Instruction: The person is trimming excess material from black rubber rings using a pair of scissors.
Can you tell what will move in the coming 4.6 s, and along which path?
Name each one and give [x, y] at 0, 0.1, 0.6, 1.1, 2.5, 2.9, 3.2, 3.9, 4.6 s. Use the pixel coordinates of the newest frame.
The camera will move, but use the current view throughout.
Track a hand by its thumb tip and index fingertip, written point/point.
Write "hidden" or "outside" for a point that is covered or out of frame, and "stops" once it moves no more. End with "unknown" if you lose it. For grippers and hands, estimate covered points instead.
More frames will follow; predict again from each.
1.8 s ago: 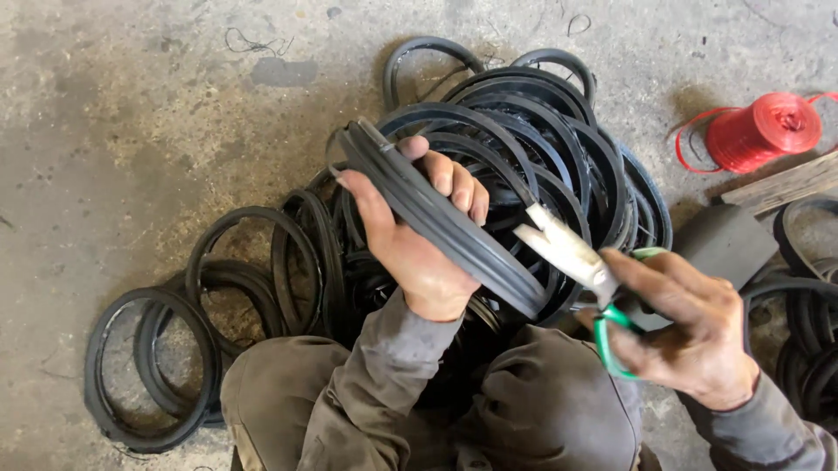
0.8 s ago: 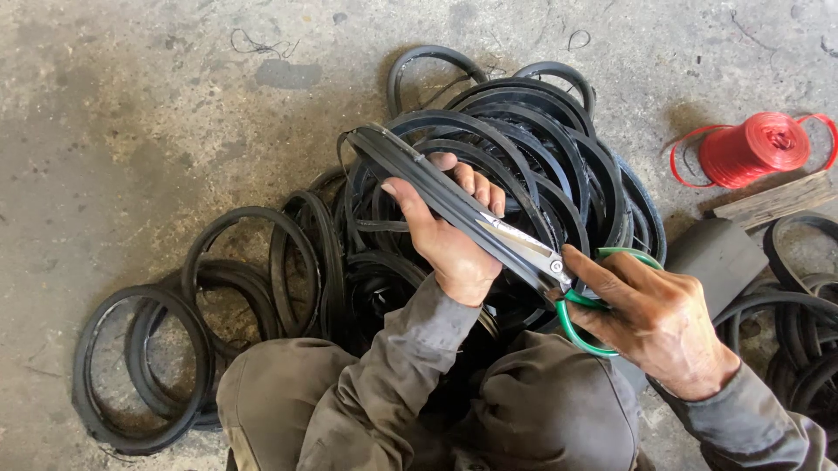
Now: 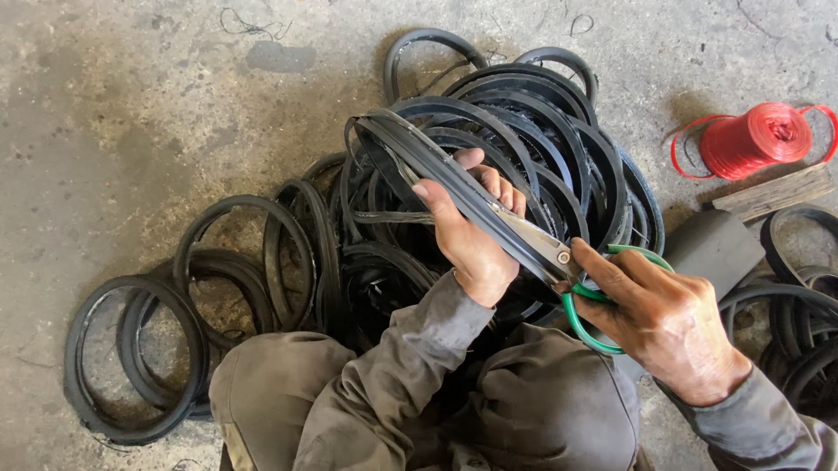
green-handled scissors: [563, 264] [563, 263] [564, 259] [559, 267] [578, 273] [579, 268] [584, 262] [592, 240] [565, 246]
black rubber ring: [458, 199] [460, 200] [466, 200] [458, 206] [482, 210] [492, 214] [499, 215] [515, 208] [435, 235]
left hand: [410, 190]/[479, 156] [416, 191]/[483, 157] [439, 201]/[499, 170] [384, 167]/[447, 143] [424, 195]/[484, 183] [442, 197]/[500, 190] [464, 200]/[516, 195] [426, 152]/[486, 143] [378, 197]/[434, 203]
right hand: [577, 306]/[576, 242] [576, 304]/[575, 241] [576, 302]/[575, 237] [578, 306]/[575, 241] [587, 316]/[584, 245] [589, 310]/[584, 238] [593, 305]/[588, 233] [586, 273]/[599, 213] [574, 284]/[573, 229]

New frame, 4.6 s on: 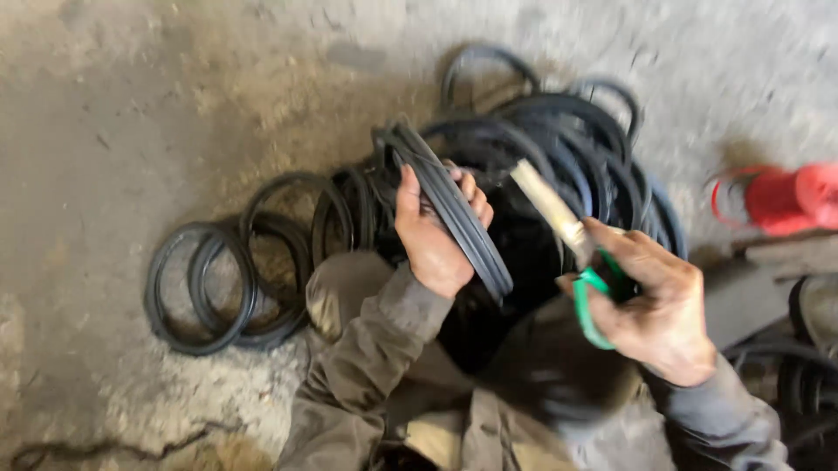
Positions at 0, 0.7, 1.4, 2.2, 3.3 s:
green-handled scissors: [576, 242] [499, 307] [499, 303] [507, 312] [511, 331]
black rubber ring: [449, 212] [436, 223] [441, 219] [436, 226] [437, 258]
left hand: [402, 170]/[453, 182] [393, 203]/[442, 202] [409, 211]/[453, 208] [411, 223]/[452, 218] [380, 231]/[442, 218]
right hand: [578, 280]/[587, 227] [501, 338]/[515, 292] [503, 335]/[516, 289] [506, 343]/[523, 290] [508, 360]/[523, 304]

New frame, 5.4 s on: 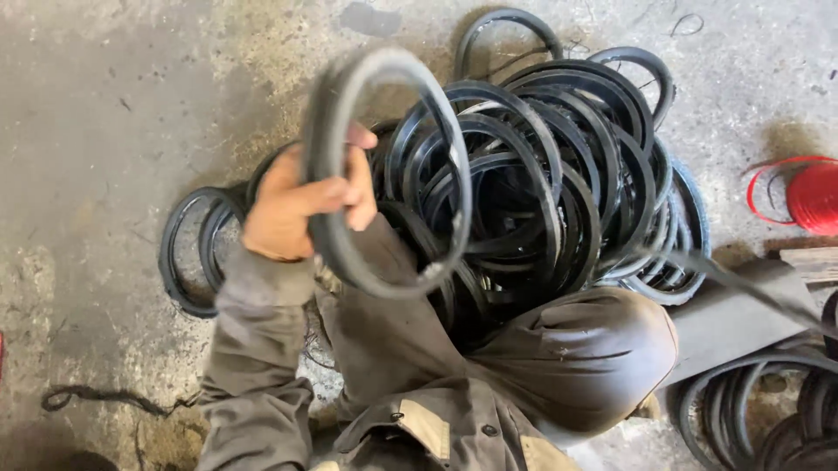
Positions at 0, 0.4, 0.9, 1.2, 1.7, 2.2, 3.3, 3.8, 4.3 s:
green-handled scissors: hidden [818, 344] outside [662, 310] outside [556, 114] [558, 172] [538, 239] [537, 242]
black rubber ring: [386, 173] [437, 132] [446, 223] [486, 251] [435, 213] [492, 179] [430, 127] [430, 129] [437, 133]
thin black rubber strip: hidden [793, 305] hidden hidden hidden [176, 376] stops
left hand: [347, 189]/[371, 141] [412, 236]/[428, 183] [384, 199]/[419, 173] [476, 239]/[486, 217] [471, 244]/[470, 204] [442, 141]/[450, 94] [439, 147]/[438, 98] [416, 137]/[451, 128] [425, 146]/[461, 140]

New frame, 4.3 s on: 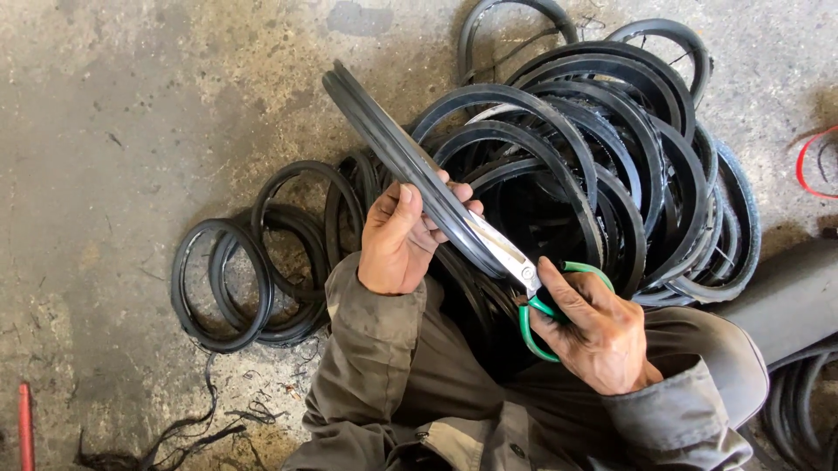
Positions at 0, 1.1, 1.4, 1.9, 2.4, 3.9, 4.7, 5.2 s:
green-handled scissors: [528, 277] [537, 267] [544, 261] [537, 262] [556, 292] [549, 276] [558, 248] [533, 223]
black rubber ring: [416, 173] [437, 177] [444, 181] [443, 193] [443, 208] [462, 206] [495, 230] [504, 242]
left hand: [404, 189]/[443, 177] [459, 221]/[483, 208] [484, 244]/[504, 233] [503, 266]/[521, 237] [414, 189]/[439, 174] [486, 232]/[502, 209] [537, 290]/[553, 273] [532, 309]/[545, 279]
right hand: [532, 308]/[543, 260] [537, 303]/[554, 250] [545, 300]/[562, 244] [541, 302]/[555, 246] [557, 324]/[573, 276] [550, 315]/[566, 259] [559, 291]/[579, 233] [542, 271]/[536, 216]

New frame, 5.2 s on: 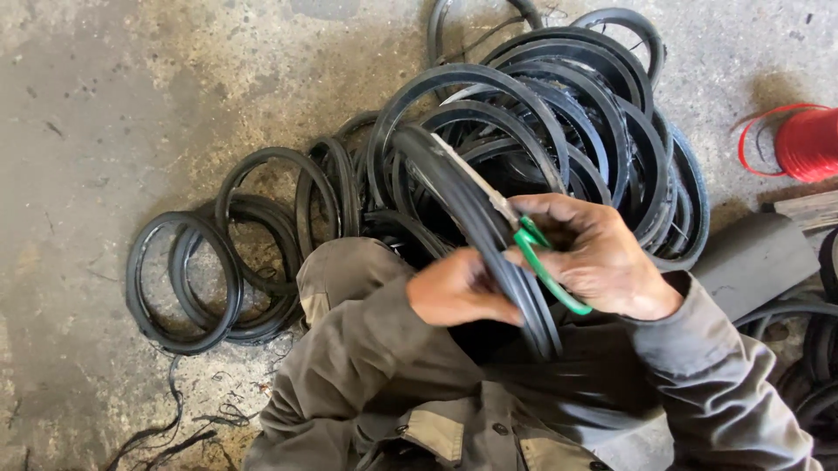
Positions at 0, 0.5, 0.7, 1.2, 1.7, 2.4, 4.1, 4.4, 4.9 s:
green-handled scissors: [508, 213] [554, 247] [529, 272] [518, 277] [519, 269] [521, 249] [509, 189] [540, 233] [545, 290]
black rubber ring: [479, 235] [442, 194] [417, 189] [415, 191] [424, 191] [438, 200] hidden [434, 194] [449, 195]
left hand: [510, 297]/[520, 269] [408, 177]/[436, 156] [398, 178]/[419, 164] [399, 188]/[417, 167] [433, 205]/[446, 185] [470, 241]/[484, 224] unknown
right hand: [519, 258]/[510, 208] [537, 289]/[557, 233] [531, 307]/[547, 252] [523, 312]/[533, 259] [519, 303]/[534, 253] [526, 288]/[538, 234] [501, 253]/[492, 197] [551, 294]/[554, 231] [543, 323]/[562, 274]

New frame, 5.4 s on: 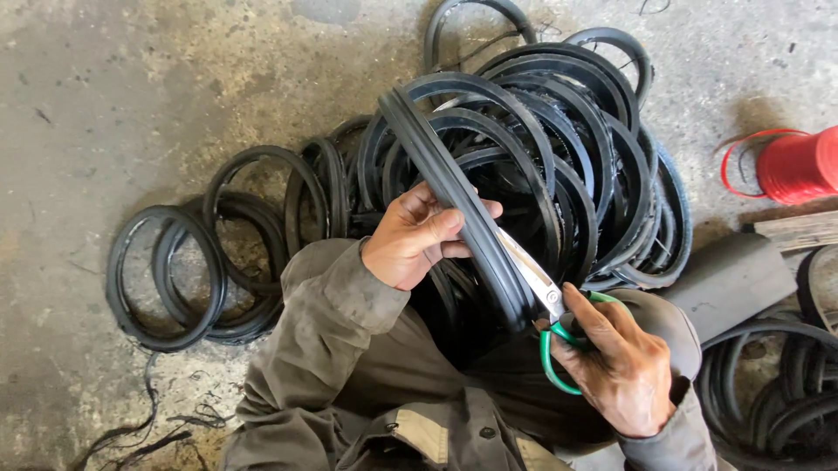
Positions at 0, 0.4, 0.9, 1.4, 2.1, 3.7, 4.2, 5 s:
green-handled scissors: [551, 301] [556, 291] [555, 277] [556, 254] [536, 206] [551, 311] stops
black rubber ring: [458, 209] [469, 208] [473, 212] [486, 219] [500, 232] hidden hidden [441, 230]
left hand: [454, 213]/[471, 193] [481, 232]/[496, 212] [494, 243]/[508, 223] [518, 272]/[534, 258] [532, 286]/[546, 265] unknown
right hand: [549, 337]/[570, 286] [556, 333]/[575, 279] [553, 321]/[575, 265] [558, 299]/[576, 245] [540, 242]/[553, 200] [542, 353]/[569, 306] [537, 347]/[567, 302] [557, 356]/[569, 296]

